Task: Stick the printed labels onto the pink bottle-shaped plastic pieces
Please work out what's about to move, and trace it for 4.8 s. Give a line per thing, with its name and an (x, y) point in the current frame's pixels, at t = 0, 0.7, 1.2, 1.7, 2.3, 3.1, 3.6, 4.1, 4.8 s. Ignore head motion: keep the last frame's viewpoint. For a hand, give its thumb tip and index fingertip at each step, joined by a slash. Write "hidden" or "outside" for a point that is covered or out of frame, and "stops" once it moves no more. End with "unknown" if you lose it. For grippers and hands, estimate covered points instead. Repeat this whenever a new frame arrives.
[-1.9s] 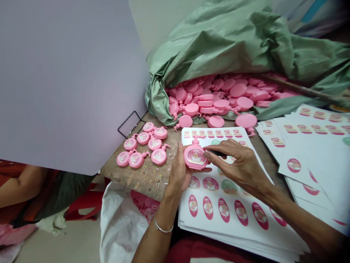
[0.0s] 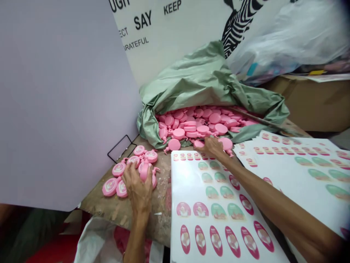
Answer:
black tweezers: (213, 151) (218, 196) (217, 211) (232, 206) (218, 192) (217, 192) (218, 178) (221, 181) (225, 185)
pink plastic bottle piece: (158, 178) (142, 167) stops
pink plastic bottle piece: (200, 145) (186, 189) (191, 193) (191, 193) (195, 196) (195, 195) (194, 196) (150, 171) (158, 172)
pink plastic bottle piece: (225, 144) (225, 144) (225, 144) (225, 144) (225, 144) (225, 144) (225, 144) (224, 144) (194, 192)
round pink label: (201, 210) (201, 210) (201, 210) (207, 209) (196, 195) (195, 195) (194, 196) (178, 185) (158, 171)
right hand: (195, 145)/(205, 142) (211, 193)/(212, 192) (213, 209)/(215, 214) (215, 206)/(216, 199) (206, 193)/(202, 186) (206, 192)/(202, 185) (200, 189)/(208, 163) (221, 143)/(231, 145) (215, 192)/(210, 181)

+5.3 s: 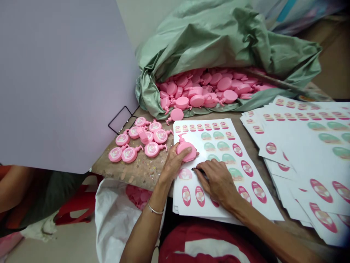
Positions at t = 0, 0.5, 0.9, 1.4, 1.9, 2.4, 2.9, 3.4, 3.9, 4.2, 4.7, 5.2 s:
black tweezers: (199, 170) (198, 177) (215, 150) (216, 150) (216, 150) (217, 151) (217, 150) (216, 149) (218, 135) (207, 126) (182, 108) (224, 158)
pink plastic bottle piece: (186, 151) (185, 151) (190, 155) (192, 155) (193, 155) (193, 155) (193, 155) (194, 155) (192, 156) (170, 161) (146, 140) (138, 152)
pink plastic bottle piece: (177, 115) (177, 115) (177, 115) (177, 115) (177, 115) (177, 115) (177, 115) (177, 115) (177, 115) (177, 115) (175, 113) (188, 153)
round pink label: (185, 174) (183, 175) (191, 155) (193, 155) (194, 155) (194, 155) (194, 153) (194, 154) (191, 155) (169, 159) hidden hidden
left hand: (192, 147)/(191, 145) (191, 147)/(188, 142) (178, 136)/(197, 141) (178, 137)/(200, 142) (178, 136)/(199, 141) (178, 135)/(199, 141) (177, 135)/(198, 139) (177, 136)/(198, 141) (203, 157)/(197, 148) (173, 153)/(171, 151) (146, 139)/(146, 137) (193, 145)/(193, 145)
right hand: (198, 170)/(198, 171) (192, 176)/(197, 177) (201, 150)/(197, 146) (203, 151)/(198, 147) (202, 151)/(198, 147) (203, 150)/(199, 148) (202, 150)/(200, 147) (202, 150)/(200, 148) (198, 148)/(208, 126) (193, 131)/(198, 121) (173, 112)/(179, 109) (217, 162)/(215, 155)

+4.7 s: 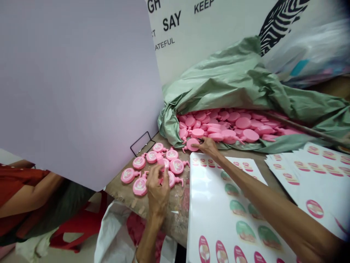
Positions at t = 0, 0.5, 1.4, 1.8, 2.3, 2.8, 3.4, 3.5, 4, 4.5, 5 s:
black tweezers: (200, 140) (251, 209) (295, 243) outside (289, 213) (250, 193) (238, 167) stops
pink plastic bottle piece: (177, 166) (177, 166) (177, 166) (177, 166) (177, 166) (177, 166) (175, 168) (170, 172) hidden hidden hidden
pink plastic bottle piece: (163, 168) (154, 179) (154, 179) (154, 179) (154, 179) (154, 179) (154, 179) (149, 179) (120, 222) hidden hidden
pink plastic bottle piece: (193, 145) (209, 194) (195, 210) (193, 209) (202, 208) (213, 202) (216, 198) stops
labelled pink plastic bottle piece: (170, 179) (170, 179) (170, 179) (170, 179) (170, 179) (170, 179) (170, 179) (164, 181) (134, 236) hidden hidden
labelled pink plastic bottle piece: (139, 162) (139, 162) (139, 162) (139, 162) (139, 162) (139, 162) (139, 162) (140, 163) (135, 177) stops
labelled pink plastic bottle piece: (172, 154) (172, 154) (172, 154) (172, 154) (172, 154) (172, 154) (168, 157) (167, 158) (169, 162) (169, 160) (158, 165)
white sheet of printed labels: (234, 208) (234, 208) (234, 208) (256, 216) outside stops
left hand: (167, 169)/(166, 167) (215, 186)/(215, 185) (203, 201)/(202, 197) (206, 200)/(199, 191) (212, 198)/(207, 196) (221, 197)/(212, 192) (130, 165)/(132, 161) (133, 162)/(137, 161) (102, 220)/(116, 212) (133, 160)/(138, 158) (157, 142)/(162, 145)
right hand: (192, 143)/(197, 141) (244, 214)/(240, 204) (279, 242)/(302, 238) (349, 242)/(344, 242) unknown

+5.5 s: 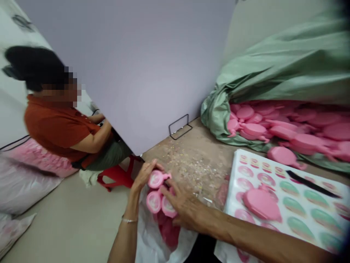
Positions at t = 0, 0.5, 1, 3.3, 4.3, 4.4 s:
black tweezers: (312, 184) (297, 176) (321, 194) (276, 180) (303, 197) (301, 197)
pink plastic bottle piece: (262, 204) (251, 198) (262, 213) hidden hidden (267, 186)
round pink label: hidden (245, 170) (245, 170) hidden (281, 187) (279, 188)
left hand: (156, 159)/(163, 170) (258, 197)/(244, 187) (292, 227)/(276, 209) unknown
right hand: (174, 223)/(160, 187) (319, 193)/(307, 186) (349, 191)/(330, 194) (277, 177)/(280, 180) (298, 188)/(289, 184) (296, 188)/(288, 183)

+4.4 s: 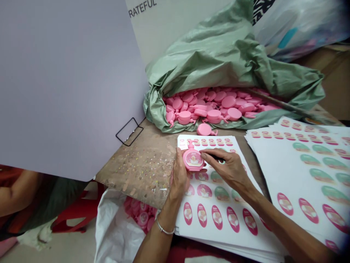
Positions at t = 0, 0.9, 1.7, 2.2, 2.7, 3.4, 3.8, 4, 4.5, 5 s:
black tweezers: (214, 157) (214, 158) (212, 138) (208, 125) (214, 141) (213, 159) (212, 161) (220, 151) (215, 155) (215, 155)
pink plastic bottle piece: (193, 160) (193, 160) (181, 161) (154, 146) stops
pink plastic bottle piece: (204, 129) (204, 129) (204, 129) (200, 129) (175, 152) (187, 154) (185, 154) (188, 155) (193, 159) (193, 158)
round pink label: (194, 159) (193, 159) (181, 161) (154, 145) stops
round pink label: hidden hidden hidden (199, 161) (199, 161) (199, 161) (199, 162) (199, 154) (193, 158) (194, 157)
left hand: (179, 147)/(193, 148) (179, 147)/(193, 148) (185, 156)/(182, 153) (175, 137)/(181, 144) (181, 148)/(180, 145) (191, 148)/(189, 147) (189, 147)/(188, 146) (180, 143)/(190, 144) (177, 146)/(194, 148) (176, 145)/(194, 148)
right hand: (202, 155)/(200, 153) (203, 156)/(201, 154) (201, 142)/(207, 133) (204, 131)/(205, 127) (208, 141)/(205, 142) (208, 158)/(209, 160) (205, 160)/(211, 160) (207, 151)/(206, 144) (200, 154)/(198, 152) (201, 154)/(198, 151)

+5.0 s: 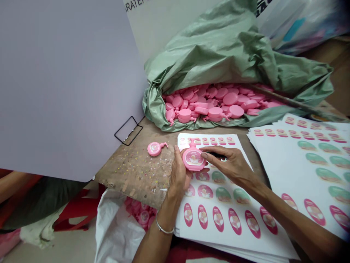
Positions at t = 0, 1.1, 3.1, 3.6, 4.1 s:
black tweezers: (216, 155) (184, 113) (198, 144) (197, 144) (212, 133)
pink plastic bottle piece: (194, 159) (157, 155) (154, 156) stops
pink plastic bottle piece: hidden (183, 116) hidden (186, 164) (186, 164)
round pink label: (194, 158) (157, 155) stops
round pink label: hidden hidden (189, 148) (191, 138) (194, 125)
left hand: (176, 145)/(195, 147) (159, 150)/(156, 147) unknown
right hand: (201, 154)/(198, 151) (178, 112)/(188, 111) (196, 143)/(196, 145) (192, 145)/(196, 145) (198, 128)/(198, 133)

